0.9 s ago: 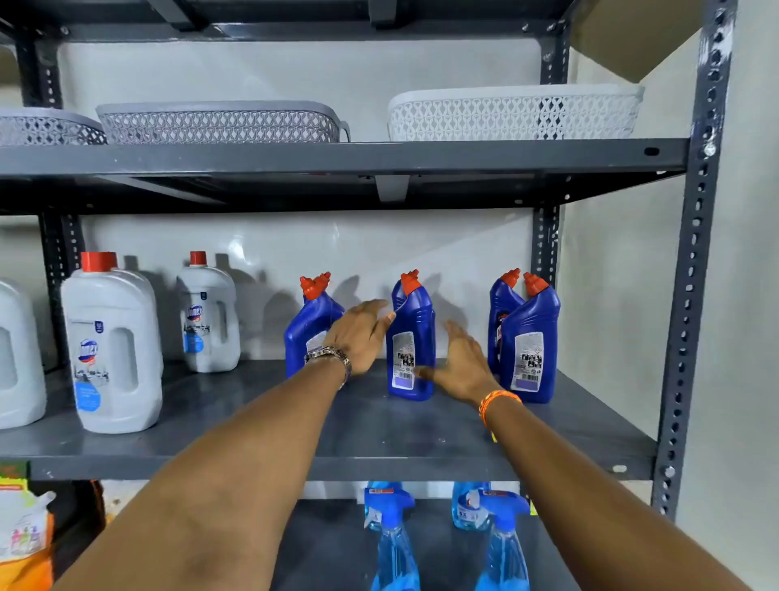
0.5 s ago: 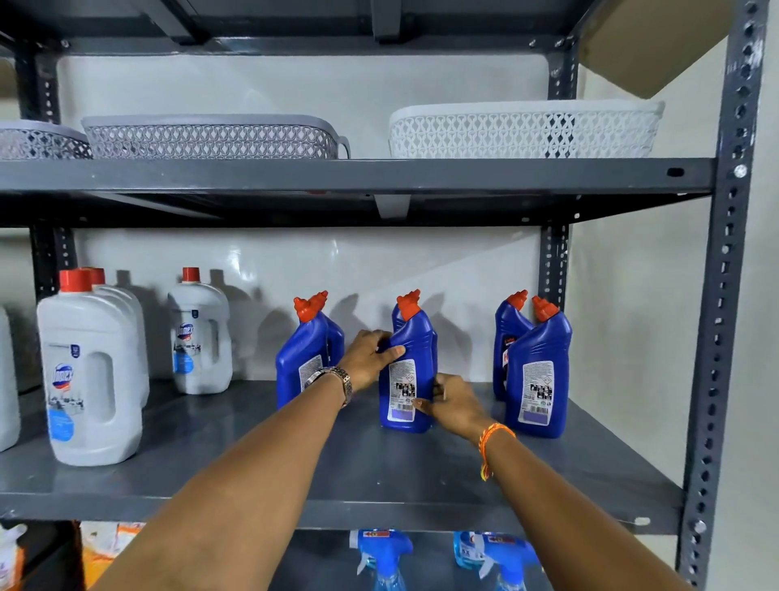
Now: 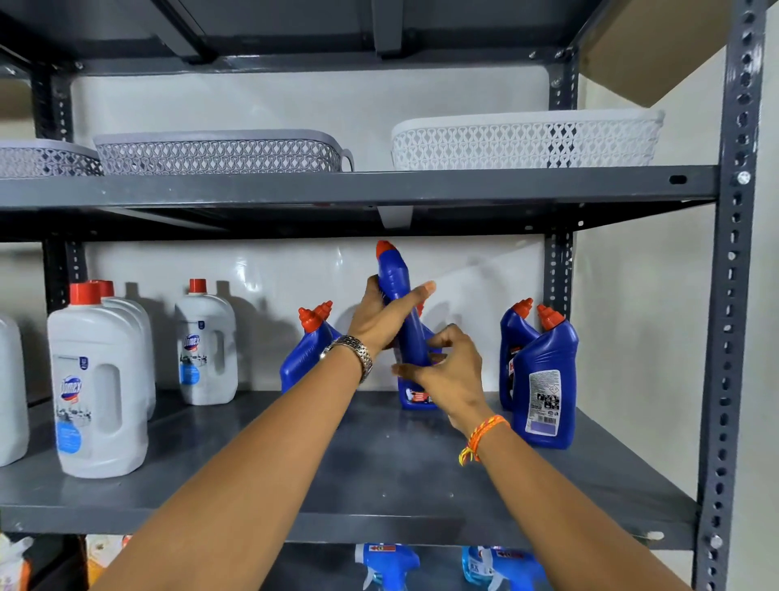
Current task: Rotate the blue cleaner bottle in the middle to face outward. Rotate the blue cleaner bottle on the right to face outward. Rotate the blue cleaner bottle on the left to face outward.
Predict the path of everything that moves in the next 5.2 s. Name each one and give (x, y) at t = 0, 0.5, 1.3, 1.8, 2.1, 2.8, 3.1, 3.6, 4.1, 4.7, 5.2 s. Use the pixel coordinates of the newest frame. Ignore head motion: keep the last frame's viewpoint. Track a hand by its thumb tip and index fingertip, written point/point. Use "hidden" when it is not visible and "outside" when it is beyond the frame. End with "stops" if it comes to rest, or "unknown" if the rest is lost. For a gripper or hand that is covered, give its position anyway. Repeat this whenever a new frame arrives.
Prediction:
blue Harpic cleaner bottle: (403, 310) (413, 364) (412, 377) stops
blue Harpic cleaner bottle: (545, 384) (545, 384) (545, 384) (543, 380) (555, 326) (541, 370) (544, 377) stops
blue Harpic cleaner bottle: (306, 357) (306, 357) (306, 357) (306, 357) (306, 357) (306, 357) (306, 357) (306, 357) (303, 378) (292, 337) (306, 377)
left hand: (419, 287)/(398, 285) (413, 339)/(412, 336) (407, 340)/(403, 325) (543, 370)/(532, 363) (550, 313)/(539, 303) (542, 348)/(537, 346) (539, 354)/(527, 346) (312, 362)/(301, 356) (290, 369)/(294, 366) (306, 313)/(289, 318) (301, 360)/(303, 356)
right hand: (391, 370)/(424, 350) (400, 403)/(420, 376) (533, 397)/(583, 368) (538, 416)/(547, 399) (550, 371)/(572, 354) (533, 415)/(544, 383) (541, 422)/(559, 390) (382, 396)/(398, 351) (300, 426)/(301, 391) (279, 400)/(311, 371) (298, 416)/(320, 385)

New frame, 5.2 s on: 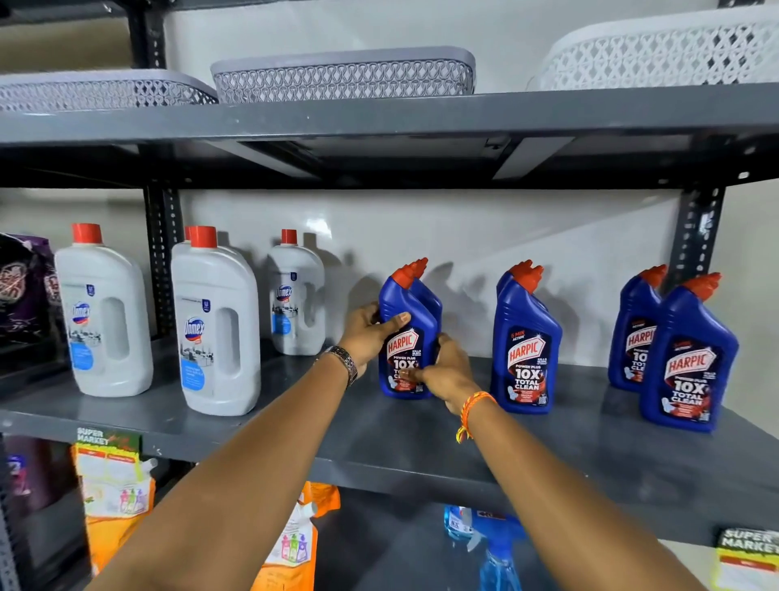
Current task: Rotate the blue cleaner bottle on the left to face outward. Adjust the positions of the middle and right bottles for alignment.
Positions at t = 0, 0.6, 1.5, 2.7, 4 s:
blue Harpic cleaner bottle: (526, 347) (526, 347) (526, 347) (551, 373) (550, 375)
blue Harpic cleaner bottle: (689, 359) (689, 359) (689, 359) (689, 359) (717, 385)
blue Harpic cleaner bottle: (408, 336) (408, 347) (401, 365) stops
left hand: (406, 319)/(404, 314) (397, 350)/(397, 349) (383, 373)/(363, 353) (540, 405)/(515, 385) (710, 403)/(690, 391)
right hand: (399, 375)/(419, 346) (413, 381)/(421, 365) (467, 394)/(478, 366) (575, 403)/(564, 384) outside/(757, 401)

